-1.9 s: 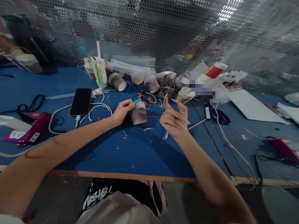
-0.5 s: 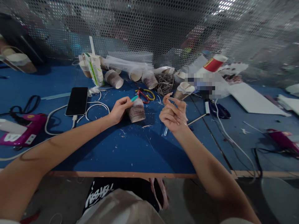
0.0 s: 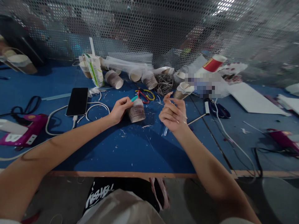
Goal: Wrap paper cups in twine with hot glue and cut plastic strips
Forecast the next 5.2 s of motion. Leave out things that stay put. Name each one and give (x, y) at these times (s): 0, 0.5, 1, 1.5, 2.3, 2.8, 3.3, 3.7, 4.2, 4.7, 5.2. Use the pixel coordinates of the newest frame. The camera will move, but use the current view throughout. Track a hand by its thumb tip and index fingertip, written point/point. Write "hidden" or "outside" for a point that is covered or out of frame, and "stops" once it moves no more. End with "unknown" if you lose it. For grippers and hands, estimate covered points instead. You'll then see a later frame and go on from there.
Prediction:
twine-wrapped paper cup: (137, 111) (136, 112) (135, 116) (136, 119) (138, 122) (138, 122) (138, 121) (138, 122) (138, 122) (138, 121) (139, 119)
blue hot glue gun: hidden hidden (175, 122) (176, 117) (177, 112) (176, 113) (175, 112) (177, 112) (175, 112) (175, 111) (165, 132)
left hand: (170, 101)/(162, 106) (170, 101)/(162, 106) (173, 104)/(164, 108) (174, 105)/(166, 108) (174, 108)/(168, 111) (174, 108)/(167, 111) (175, 110)/(167, 111) (174, 109)/(167, 112) (175, 109)/(168, 111) (175, 108)/(168, 111) (175, 105)/(168, 109)
right hand: (205, 98)/(203, 97) (193, 103)/(193, 101) (207, 106)/(209, 90) (210, 117)/(212, 115) (198, 118)/(213, 129) (195, 117)/(208, 129) (195, 117)/(211, 128) (198, 120)/(209, 127) (196, 119)/(206, 124) (197, 119)/(208, 126) (198, 127)/(203, 131)

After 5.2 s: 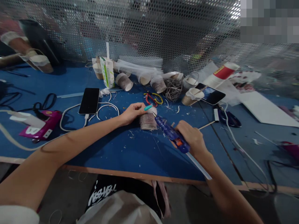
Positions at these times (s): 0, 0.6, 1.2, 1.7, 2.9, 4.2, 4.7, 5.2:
twine-wrapped paper cup: (149, 119) (148, 120) (148, 120) (149, 119) (148, 119) (149, 118) (149, 117) (145, 108)
blue hot glue gun: (173, 134) (165, 128) (164, 128) (166, 129) (163, 129) (161, 131) (162, 131) (173, 115)
left hand: (185, 109)/(177, 112) (186, 114)/(181, 114) (187, 114)/(181, 114) (188, 114)/(177, 114) (187, 115)/(174, 114) (186, 114)/(174, 114) (186, 114)/(173, 114) (185, 112)/(175, 109)
right hand: (207, 132)/(212, 136) (202, 126)/(204, 130) (201, 130)/(202, 129) (207, 125)/(206, 130) (201, 130)/(200, 129) (197, 131)/(198, 129) (200, 131)/(199, 130) (210, 121)/(213, 118)

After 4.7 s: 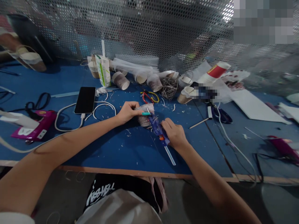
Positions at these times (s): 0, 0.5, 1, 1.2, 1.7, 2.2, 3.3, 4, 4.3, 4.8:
twine-wrapped paper cup: (145, 116) (141, 106) (129, 106) stops
blue hot glue gun: (159, 129) (170, 114) (168, 115) (170, 117) (175, 118) (170, 126) stops
left hand: (182, 112)/(170, 112) (181, 110)/(172, 107) (168, 79)/(170, 87) (164, 71)/(168, 84) (161, 88)/(161, 89) unknown
right hand: (196, 128)/(196, 127) (206, 118)/(209, 116) (204, 116)/(210, 112) (208, 117)/(214, 113) (211, 121)/(213, 114) (215, 116)/(217, 109) (194, 70)/(180, 82) unknown

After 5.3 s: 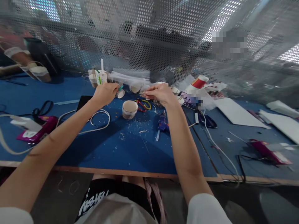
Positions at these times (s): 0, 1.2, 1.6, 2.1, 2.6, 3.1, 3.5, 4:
left hand: (153, 89)/(153, 92) (164, 91)/(169, 89) (161, 88)/(163, 87) (159, 90)/(163, 88) (157, 90)/(157, 87) (161, 92)/(163, 91) (163, 94)/(168, 89) (167, 88)/(169, 87)
right hand: (179, 93)/(182, 92) (172, 90)/(167, 91) (170, 91)/(165, 91) (167, 96)/(162, 94) (179, 88)/(179, 90) (207, 86)/(208, 89) (205, 94)/(209, 101) (200, 97)/(204, 101)

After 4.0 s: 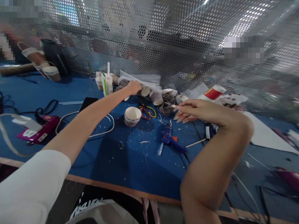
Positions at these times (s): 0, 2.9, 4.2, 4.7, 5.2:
twine-wrapped paper cup: (132, 117) (119, 99) (113, 97) stops
length of twine: hidden hidden hidden (150, 95) (119, 104)
left hand: (172, 93)/(174, 92) (160, 106)/(171, 88) (194, 100)/(198, 94) (185, 94)/(189, 88) (167, 82)/(173, 81)
right hand: (207, 107)/(211, 111) (219, 104)/(222, 114) unknown

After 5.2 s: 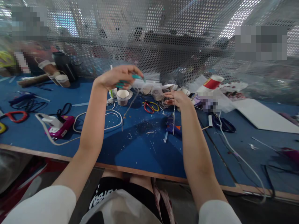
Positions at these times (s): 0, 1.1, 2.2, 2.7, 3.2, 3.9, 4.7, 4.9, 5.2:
blue hot glue gun: (173, 128) (173, 128) (173, 128) (173, 128) (173, 130) (177, 129) (184, 135) stops
length of twine: (132, 103) (150, 112) (126, 90) (137, 107) (139, 110) (145, 108) stops
clear plastic strip: hidden hidden hidden hidden hidden hidden (155, 125) (150, 141) (146, 131)
left hand: (171, 80)/(176, 78) (191, 99)/(190, 102) (167, 70)/(167, 76) (180, 92)/(179, 95) (196, 99)/(196, 98) (166, 118)/(166, 112) (178, 106)/(179, 105) (187, 111)/(187, 117) (186, 112)/(189, 116)
right hand: (205, 90)/(198, 92) (196, 91)/(187, 93) (208, 92)/(203, 94) (206, 88)/(201, 94) (213, 135)/(220, 130) (217, 132)/(224, 131) (194, 110)/(194, 119) (191, 112)/(188, 117) (177, 116)/(175, 122)

